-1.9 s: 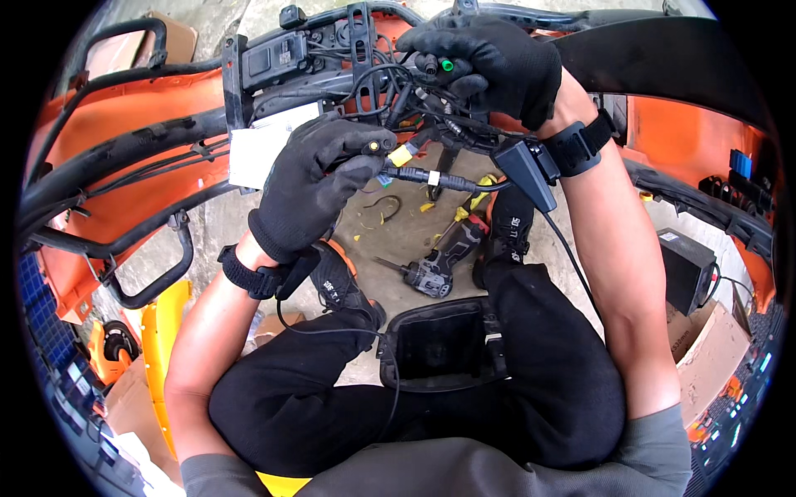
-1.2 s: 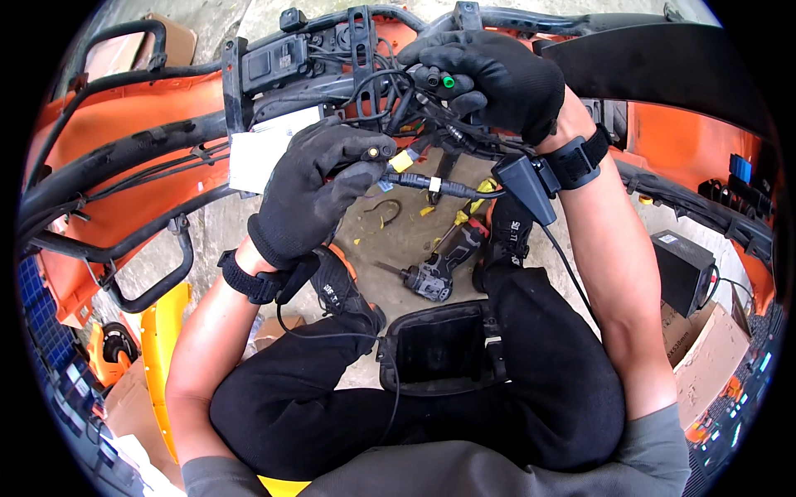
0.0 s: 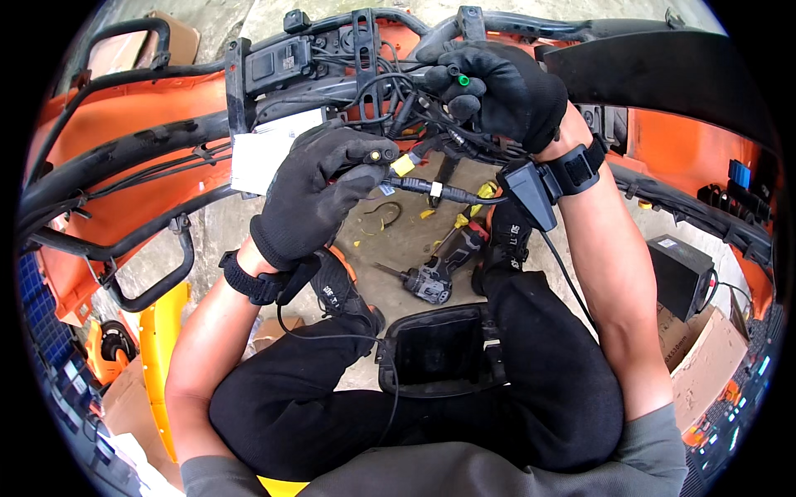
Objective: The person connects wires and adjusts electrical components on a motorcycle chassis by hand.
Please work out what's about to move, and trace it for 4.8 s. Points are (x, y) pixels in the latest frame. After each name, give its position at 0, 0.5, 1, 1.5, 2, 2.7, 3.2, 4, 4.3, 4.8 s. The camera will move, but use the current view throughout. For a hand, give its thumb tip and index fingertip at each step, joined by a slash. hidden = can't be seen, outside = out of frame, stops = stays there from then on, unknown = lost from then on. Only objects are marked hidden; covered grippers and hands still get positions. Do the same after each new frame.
cable pair with yellow-tipped and black plugs: (377, 155) (376, 158) (378, 161) (384, 157) (377, 146) (373, 142) (345, 187) (375, 171) (368, 156) (381, 152)
cable with round black socket: (451, 71) (450, 74) (426, 65) (449, 62) (445, 42) (404, 43) (439, 40) outside (415, 16) (416, 40)
left hand: (375, 177)/(388, 153) (375, 178)/(388, 155) (379, 184)/(391, 156) (384, 180)/(394, 151) (370, 164)/(390, 145) (369, 166)/(372, 153) (381, 174)/(353, 177) (391, 183)/(400, 162) (389, 175)/(398, 157) (391, 167)/(396, 149)
right hand: (447, 54)/(421, 61) (444, 58)/(425, 59) (427, 77)/(427, 66) (447, 71)/(449, 54) (449, 30)/(455, 21) (397, 53)/(411, 59) (452, 40)/(447, 49) (433, 17)/outside (428, 25)/(398, 6) (397, 61)/(399, 56)

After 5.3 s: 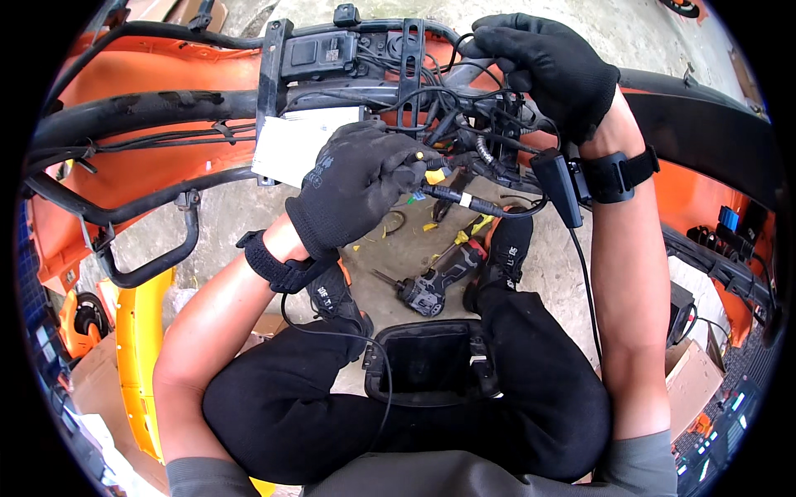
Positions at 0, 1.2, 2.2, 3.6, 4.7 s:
cable pair with yellow-tipped and black plugs: (419, 157) (420, 129) (409, 125) (407, 135) (415, 135)
cable with round black socket: (473, 36) (458, 116) (454, 126) (449, 126) (469, 130)
left hand: (420, 172)/(421, 157) (420, 143)/(426, 129) (413, 144)/(423, 125) (417, 155)/(425, 136) (419, 158)/(425, 144)
right hand: (488, 41)/(474, 42) (478, 97)/(459, 107) (482, 117)/(450, 113) (477, 115)/(446, 112) (484, 113)/(455, 115)

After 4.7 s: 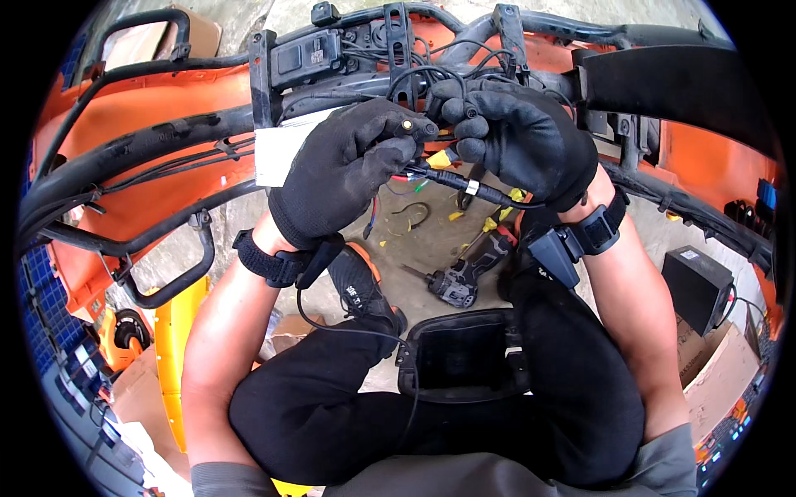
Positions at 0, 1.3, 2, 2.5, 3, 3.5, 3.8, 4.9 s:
cable pair with yellow-tipped and black plugs: (410, 125) (421, 110) (414, 112) (416, 111) (419, 112) (424, 114) (423, 116) (408, 115)
cable with round black socket: (470, 112) (442, 99) (448, 103) (444, 105) (443, 108) stops
left hand: (416, 151)/(426, 133) (410, 133)/(421, 117) (415, 131)/(421, 115) (415, 129)/(415, 120) (414, 131)/(415, 123) (417, 131)/(414, 124) (417, 129)/(415, 120) (416, 133)/(422, 117)
right hand: (484, 91)/(451, 97) (468, 97)/(448, 84) (472, 99)/(444, 85) (464, 105)/(452, 89) (462, 106)/(448, 93) (471, 111)/(459, 96) (466, 118)/(455, 101) (461, 115)/(442, 105)

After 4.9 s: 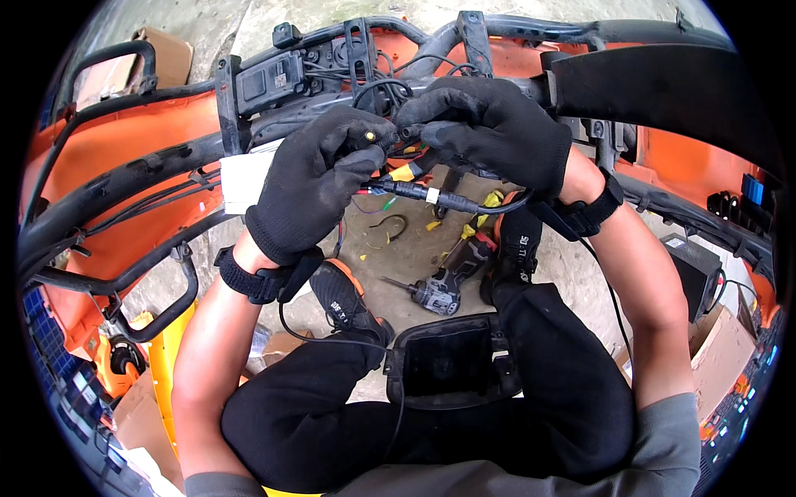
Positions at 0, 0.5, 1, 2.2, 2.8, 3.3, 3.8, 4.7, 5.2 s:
cable pair with yellow-tipped and black plugs: (373, 137) (376, 137) (379, 136) (373, 135) (383, 135) (381, 129) (385, 126) (372, 124) (363, 131)
cable with round black socket: (409, 132) (414, 132) (432, 129) outside (427, 30) (391, 46) (410, 12) (425, 114) (399, 122)
right hand: (426, 132)/(407, 123) (429, 137)/(408, 126) (439, 141)/(413, 118) (422, 2)/outside (437, 40)/(422, 26) (411, 54)/(399, 40) (406, 32)/(392, 3) (435, 130)/(418, 98) (422, 132)/(411, 104)

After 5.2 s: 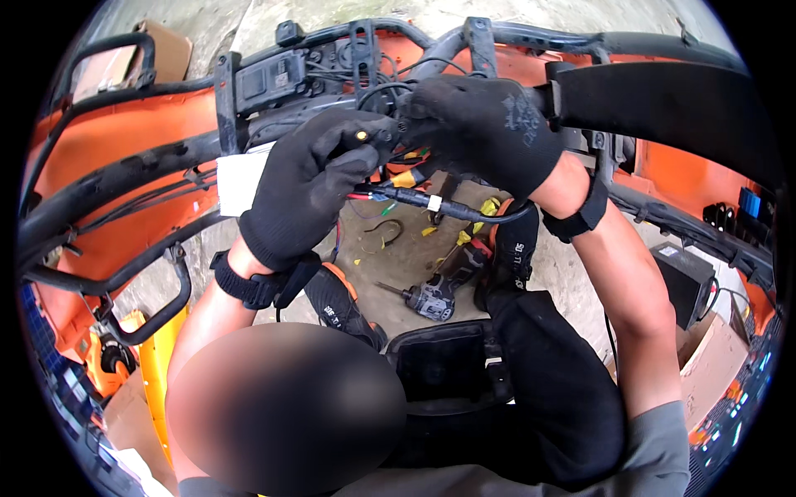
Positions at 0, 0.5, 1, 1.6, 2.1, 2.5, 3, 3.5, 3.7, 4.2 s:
cable pair with yellow-tipped and black plugs: (366, 135) (375, 135) (378, 136) (383, 137) (387, 142) (380, 140) (376, 131) (390, 144) (392, 144) (387, 135)
cable with round black socket: (402, 127) (399, 127) (399, 127) (401, 134) (403, 140) (400, 135) (401, 135) (410, 143) stops
left hand: (370, 158)/(389, 129) (380, 156)/(387, 131) (380, 153)/(388, 128) (381, 154)/(383, 143) (387, 158)/(389, 141) (383, 157)/(383, 142) (381, 152)/(390, 140) (388, 161)/(392, 138) (390, 159)/(393, 138) (392, 151)/(390, 143)
right hand: (425, 138)/(415, 110) (429, 131)/(407, 108) (432, 125)/(405, 109) (438, 131)/(402, 111) (441, 136)/(408, 117) (432, 128)/(418, 112) (436, 137)/(407, 108) stops

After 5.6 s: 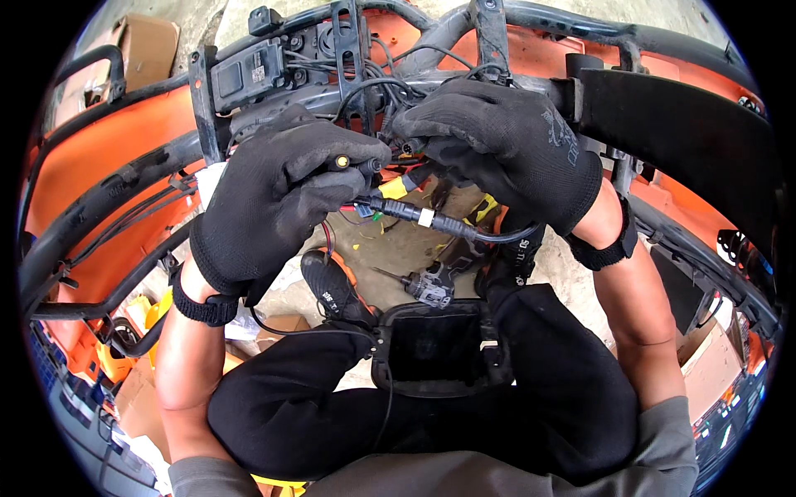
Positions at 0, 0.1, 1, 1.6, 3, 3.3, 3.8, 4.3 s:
cable with round black socket: (408, 147) (399, 150) (409, 157) (398, 151) (405, 142) (420, 127) (436, 122) (399, 141)
left hand: (360, 188)/(378, 150) (354, 185)/(377, 147) (364, 190)/(377, 151) (361, 186)/(375, 150) (358, 170)/(376, 141) (358, 167)/(376, 139) (361, 168)/(378, 141) (360, 175)/(375, 143)
right hand: (439, 144)/(402, 122) (436, 150)/(399, 128) (439, 154)/(397, 127) (427, 157)/(400, 126) (431, 150)/(405, 109) (427, 144)/(408, 104) (436, 136)/(418, 94) (430, 152)/(403, 107)

